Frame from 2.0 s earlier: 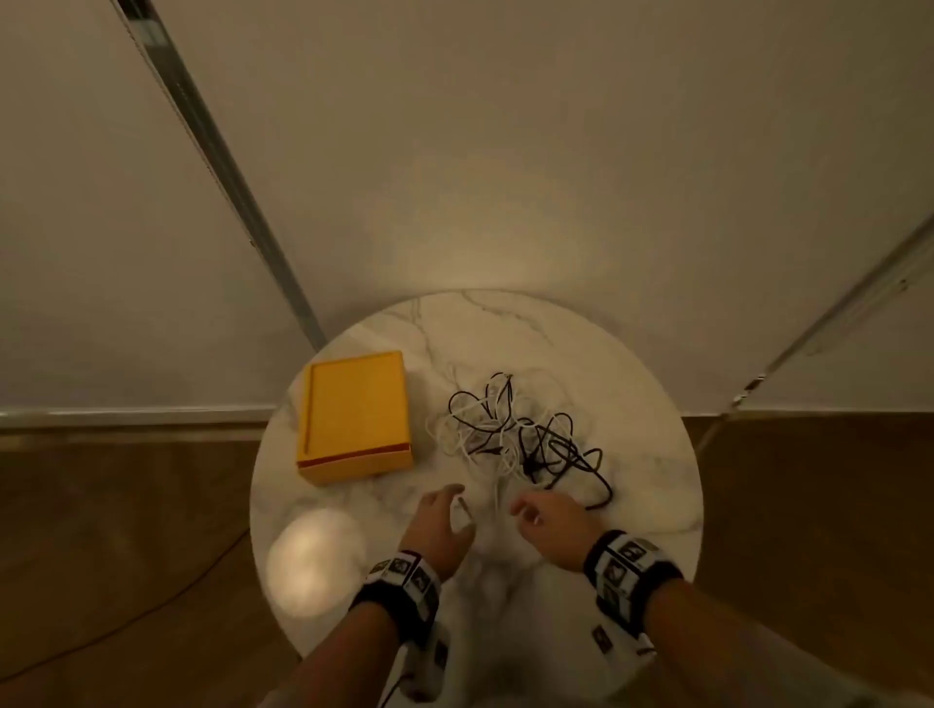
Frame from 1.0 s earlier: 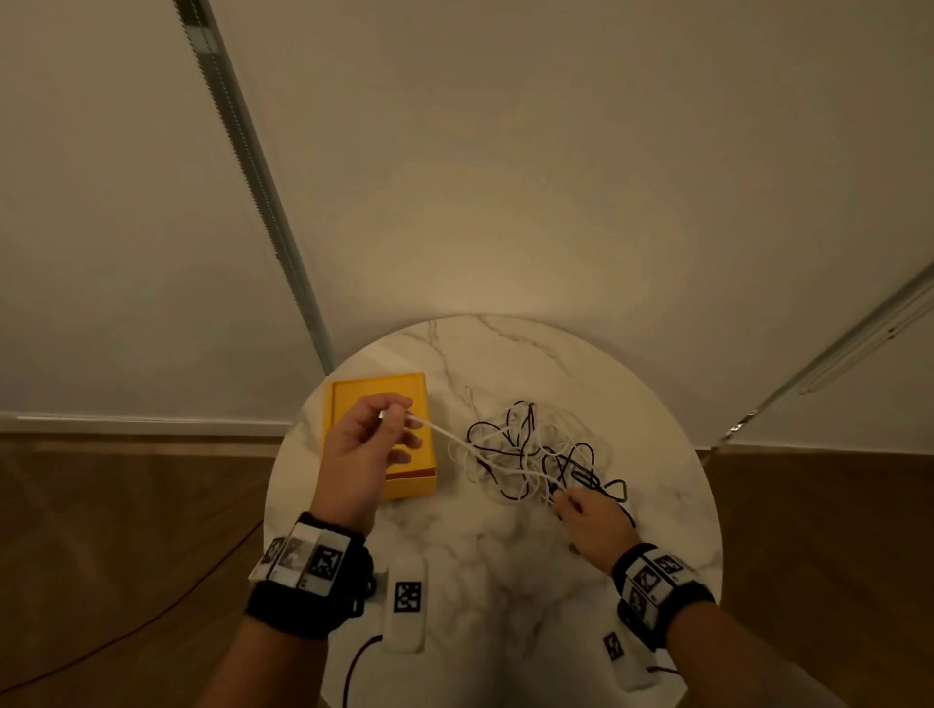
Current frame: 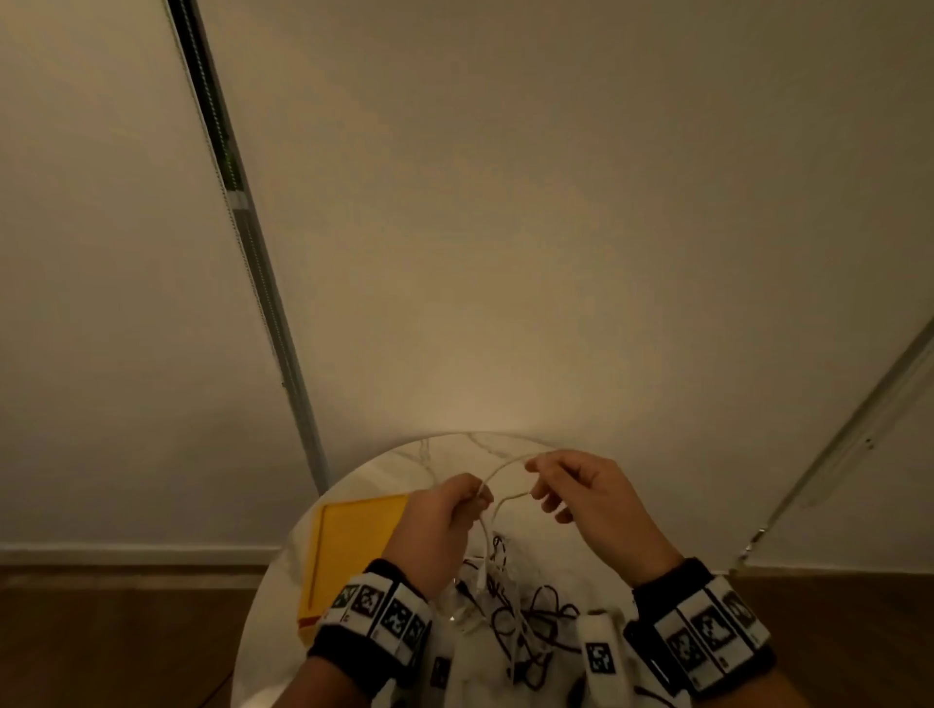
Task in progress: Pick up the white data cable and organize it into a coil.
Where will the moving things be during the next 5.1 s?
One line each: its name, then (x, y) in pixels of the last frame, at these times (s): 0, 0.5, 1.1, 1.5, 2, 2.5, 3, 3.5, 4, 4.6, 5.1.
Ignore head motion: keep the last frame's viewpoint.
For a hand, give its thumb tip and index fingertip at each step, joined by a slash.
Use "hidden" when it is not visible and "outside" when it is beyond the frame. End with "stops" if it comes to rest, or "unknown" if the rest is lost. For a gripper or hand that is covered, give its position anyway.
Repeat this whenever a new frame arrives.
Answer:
white data cable: (499, 473) (550, 371) (524, 268) (528, 392) (558, 508) (580, 547) (607, 602) (599, 589) (612, 588) (617, 593) (630, 609)
left hand: (472, 500)/(488, 509) (538, 367)/(560, 377) (521, 208)/(543, 218) (494, 357)/(506, 362) (480, 572)/(489, 559) (618, 564)/(592, 497) (629, 609)/(630, 609) (605, 572)/(627, 575) (598, 567)/(610, 563) (604, 602)/(616, 593) (611, 629)/(633, 624)
right hand: (541, 459)/(527, 477) (600, 432)/(590, 475) (623, 458)/(619, 495) (653, 451)/(629, 473) (663, 472)/(649, 483) (609, 504)/(624, 554) (622, 510)/(577, 524) (617, 516)/(623, 587) (643, 527)/(644, 579) (634, 518)/(621, 555) (634, 510)/(624, 544)

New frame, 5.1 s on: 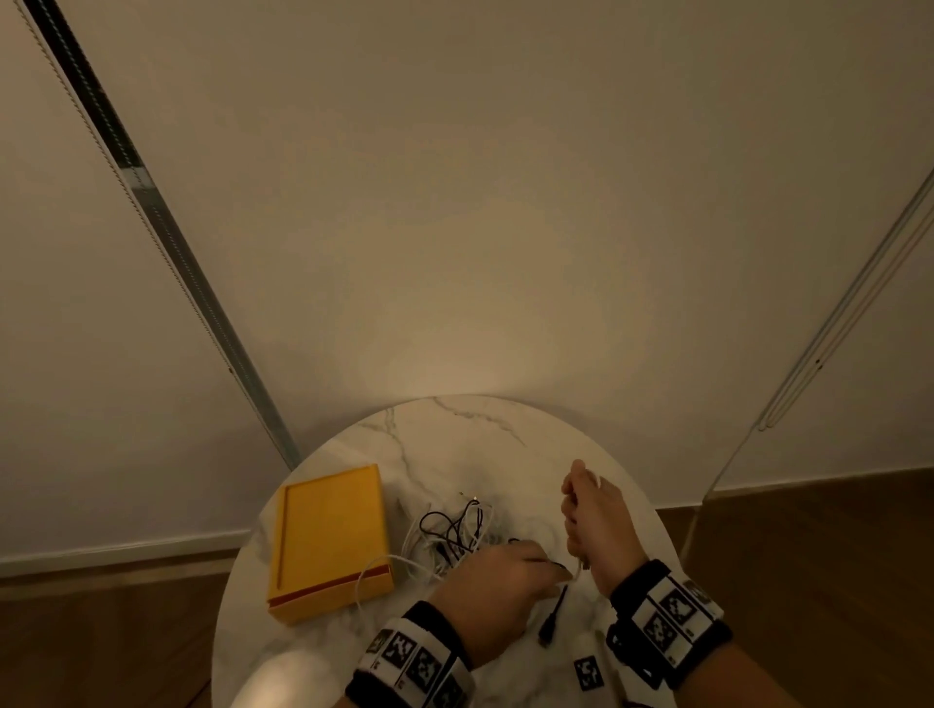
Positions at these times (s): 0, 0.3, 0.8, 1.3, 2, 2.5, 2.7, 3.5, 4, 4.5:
white data cable: (576, 555) (546, 537) (543, 525) (526, 531) (542, 517) (556, 520) (554, 515) (564, 519) (525, 523) (525, 533)
left hand: (552, 578)/(575, 570) (570, 544)/(541, 521) (508, 489)/(528, 487) (505, 487)/(522, 486) (538, 564)/(531, 570) (537, 537)/(545, 527) (539, 523)/(552, 528) (546, 561)/(542, 576) (518, 518)/(529, 503) (523, 515)/(529, 503)
right hand: (576, 460)/(567, 494) (556, 449)/(545, 515) (506, 505)/(508, 522) (519, 482)/(483, 493) (535, 464)/(536, 485) (541, 462)/(562, 496) (525, 478)/(551, 483) (536, 467)/(559, 510) (489, 519)/(509, 544) (486, 551)/(486, 554)

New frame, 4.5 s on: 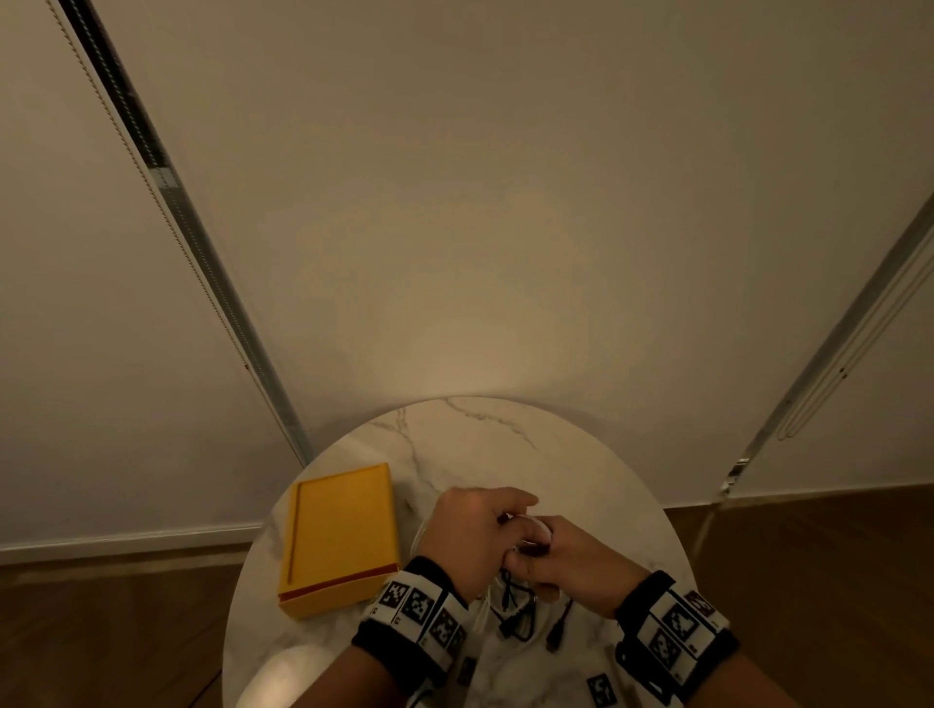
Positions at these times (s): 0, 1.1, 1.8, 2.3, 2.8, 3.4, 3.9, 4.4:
white data cable: (536, 537) (584, 514) (528, 524) (540, 529) (541, 534) (550, 528) (582, 538) (567, 540)
left hand: (533, 518)/(540, 507) (553, 595)/(542, 625) (527, 525)/(536, 517) (510, 517)/(533, 500) (511, 522)/(544, 510) (509, 522)/(528, 509) (522, 622)/(540, 587) (554, 594)/(554, 600)
right hand: (496, 554)/(496, 557) (571, 464)/(583, 493) (508, 523)/(500, 547) (516, 518)/(499, 519) (515, 524)/(500, 521) (528, 506)/(515, 518) (595, 466)/(579, 489) (576, 475)/(555, 498)

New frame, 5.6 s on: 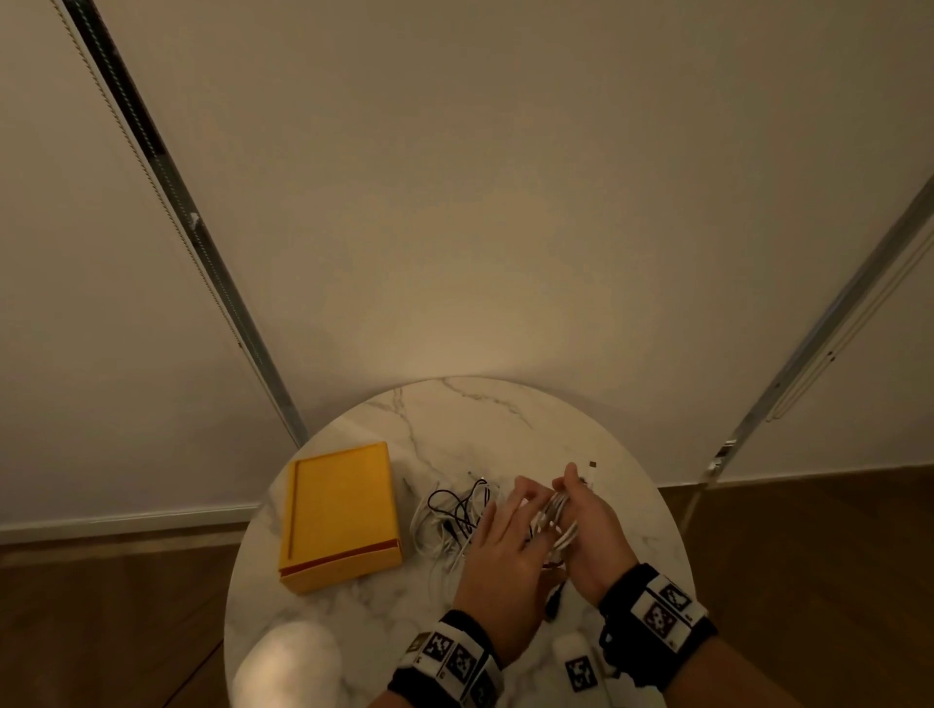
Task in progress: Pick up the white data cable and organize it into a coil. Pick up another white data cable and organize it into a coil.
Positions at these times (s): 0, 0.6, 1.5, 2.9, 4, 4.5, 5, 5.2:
white data cable: (555, 523) (553, 540) (509, 608) (548, 527) (507, 504) (544, 440) (536, 325) (546, 337)
white data cable: (445, 523) (445, 523) (469, 545) (454, 457) (478, 496) (523, 445) (525, 319) (532, 329)
left hand: (560, 565)/(563, 523) (553, 592)/(561, 572) (463, 606)/(468, 610) (433, 427)/(441, 426) (478, 472)/(490, 467) (465, 477)/(473, 472) (495, 520)/(492, 519) (492, 524)/(493, 531)
right hand: (565, 466)/(542, 489) (559, 485)/(542, 519) (485, 626)/(488, 611) (531, 536)/(528, 539) (476, 500)/(470, 497) (514, 430)/(513, 446) (517, 302)/(510, 319) (527, 316)/(522, 332)

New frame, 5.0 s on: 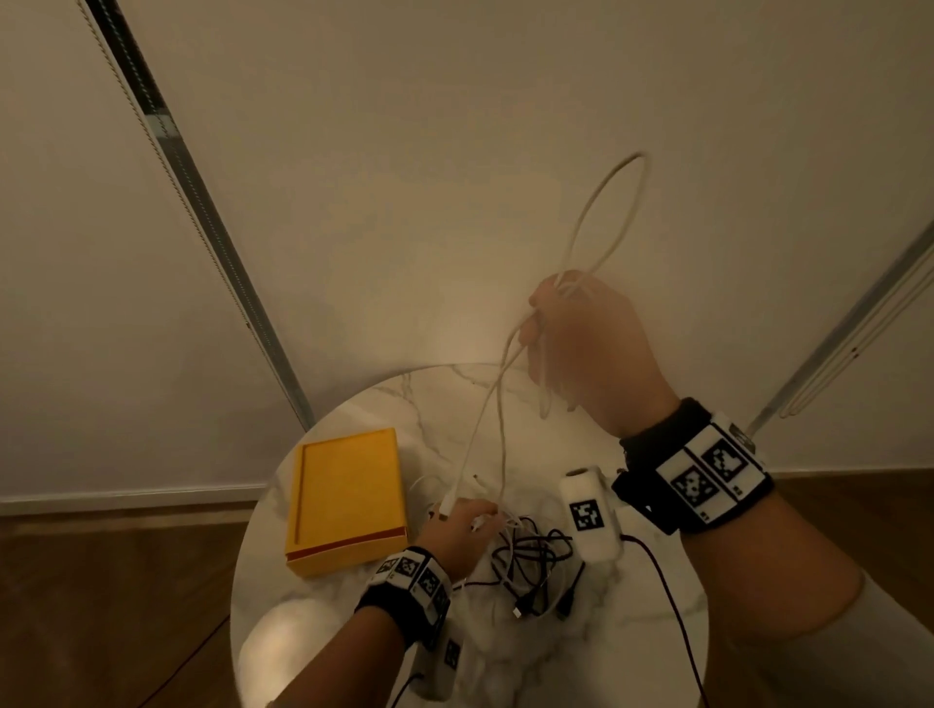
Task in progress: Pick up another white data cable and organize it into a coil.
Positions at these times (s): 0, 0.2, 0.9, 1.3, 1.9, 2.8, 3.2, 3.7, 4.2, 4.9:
white data cable: (562, 314) (572, 326) (596, 465) (601, 465) (580, 504) (549, 537) (564, 563) (540, 560) (555, 524) (574, 503)
white data cable: (552, 307) (557, 317) (496, 458) (558, 478) (542, 515) (527, 523) (529, 535) (530, 534) (547, 515) (569, 518)
left hand: (507, 512)/(502, 511) (502, 516)/(503, 524) (443, 393)/(458, 406) (435, 406)/(438, 401) (521, 546)/(538, 542) (519, 530)/(502, 517) (512, 516)/(508, 513) (532, 497)/(500, 500) (546, 504)/(548, 539) (577, 528)/(588, 523)
right hand: (543, 289)/(535, 307) (552, 303)/(545, 320) (576, 428)/(569, 436) (581, 421)/(571, 427) (561, 460)/(554, 465) (519, 528)/(495, 523) (507, 541)/(505, 552) (509, 526)/(494, 518) (565, 454)/(530, 483) (572, 451)/(559, 479)

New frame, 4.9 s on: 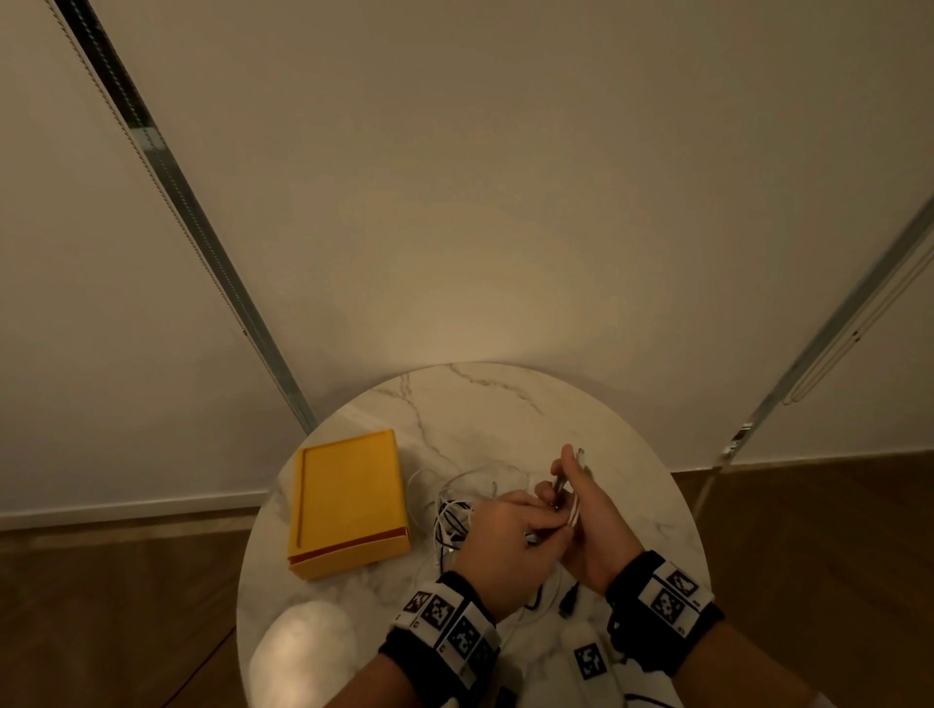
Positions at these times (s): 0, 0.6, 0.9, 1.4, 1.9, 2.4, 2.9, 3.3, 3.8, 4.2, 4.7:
white data cable: (569, 499) (578, 513) (594, 522) (568, 552) (566, 555) (584, 537) (579, 513) (584, 514) (596, 495) (600, 490) (600, 499)
white data cable: (563, 514) (573, 528) (567, 549) (543, 537) (539, 529) (540, 517) (573, 517) (580, 526) (588, 517) (594, 515) (587, 506)
left hand: (570, 524)/(583, 519) (577, 541)/(569, 533) (541, 535)/(522, 580) (551, 548)/(530, 517) (550, 546)/(526, 487) (504, 498)/(490, 521) (579, 516)/(580, 526) (593, 546)/(601, 516) (564, 536)/(580, 524) (572, 529)/(597, 529) (582, 507)/(572, 491)
right hand: (565, 447)/(553, 475) (570, 449)/(558, 479) (577, 451)/(574, 482) (536, 474)/(507, 525) (521, 487)/(523, 545) (544, 472)/(548, 506) (564, 448)/(553, 479) (568, 452)/(562, 486) (595, 429)/(582, 459) (555, 476)/(572, 469) (572, 450)/(577, 477)

